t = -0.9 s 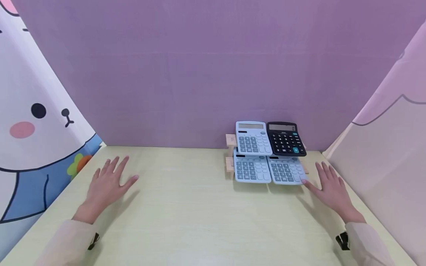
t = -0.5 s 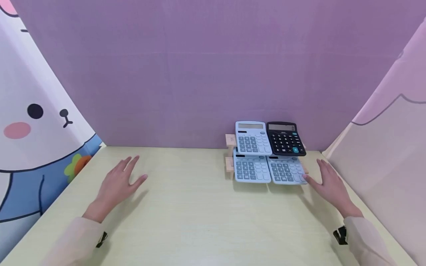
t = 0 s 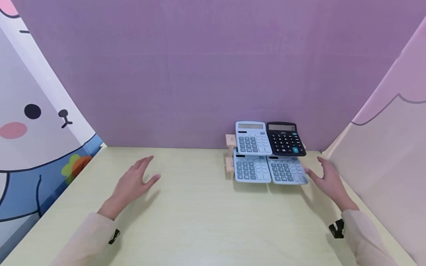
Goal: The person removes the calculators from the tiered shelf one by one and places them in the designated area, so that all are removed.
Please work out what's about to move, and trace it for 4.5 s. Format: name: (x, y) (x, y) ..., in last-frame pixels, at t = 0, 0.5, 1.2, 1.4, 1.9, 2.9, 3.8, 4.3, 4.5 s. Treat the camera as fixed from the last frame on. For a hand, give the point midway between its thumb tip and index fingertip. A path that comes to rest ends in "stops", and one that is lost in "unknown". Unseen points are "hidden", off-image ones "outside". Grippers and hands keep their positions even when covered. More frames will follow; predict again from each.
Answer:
left hand: (154, 167) (169, 167) (190, 165) (195, 165) (204, 162) (220, 159) (225, 163) stops
right hand: (313, 163) (312, 161) (308, 162) (308, 162) (306, 164) (304, 165) stops

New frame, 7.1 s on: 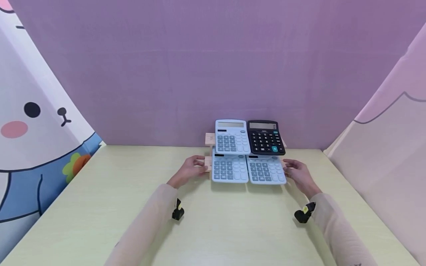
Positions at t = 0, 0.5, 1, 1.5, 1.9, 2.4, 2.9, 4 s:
right hand: (284, 165) (284, 165) (284, 165) (283, 165) (284, 165) (283, 165) (284, 165) (290, 154)

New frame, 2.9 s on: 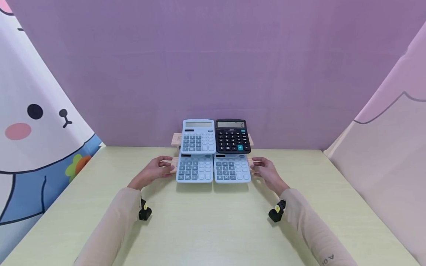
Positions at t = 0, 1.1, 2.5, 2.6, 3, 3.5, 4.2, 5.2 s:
black calculator: (232, 136) (232, 136) (232, 136) (233, 136) (232, 136) (234, 137) (238, 137) (248, 137)
right hand: (252, 163) (256, 152) (248, 148) (248, 148) (247, 148) (249, 148) (253, 149) (264, 150)

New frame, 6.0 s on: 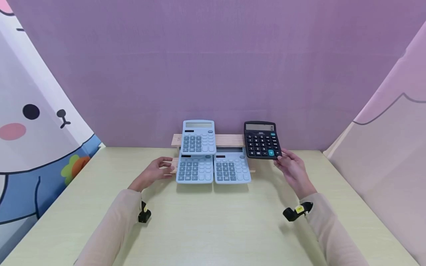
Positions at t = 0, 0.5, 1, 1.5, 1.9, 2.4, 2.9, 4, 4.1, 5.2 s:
black calculator: (262, 140) (270, 141) (274, 144) (274, 149) (273, 155) (271, 160) stops
right hand: (277, 154) (285, 155) (291, 157) (290, 162) (289, 167) (286, 171) (285, 172) stops

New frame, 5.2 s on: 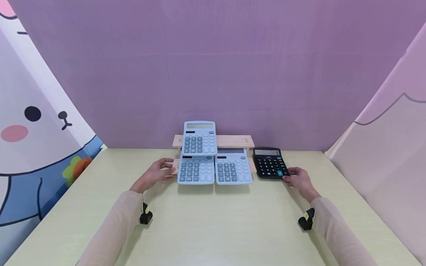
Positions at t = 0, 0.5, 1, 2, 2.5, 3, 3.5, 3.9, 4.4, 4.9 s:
right hand: (285, 175) (286, 175) (288, 174) (270, 165) (257, 162) (245, 162) (232, 161) (223, 158) (217, 153) (214, 150)

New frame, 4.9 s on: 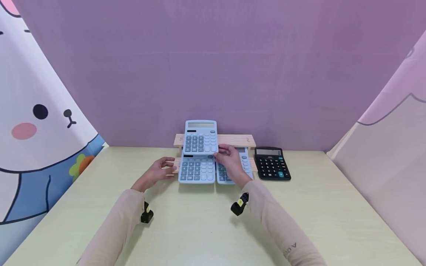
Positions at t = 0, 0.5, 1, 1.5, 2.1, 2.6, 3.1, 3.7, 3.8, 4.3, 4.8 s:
light blue calculator: (201, 137) (201, 137) (201, 137) (201, 138) (201, 136) (205, 136) (211, 138) (221, 140) (222, 140) (232, 141) (244, 143)
right hand: (215, 150) (215, 149) (214, 149) (214, 149) (215, 148) (219, 148) (226, 150) (235, 152) (238, 153) (248, 154) (260, 157)

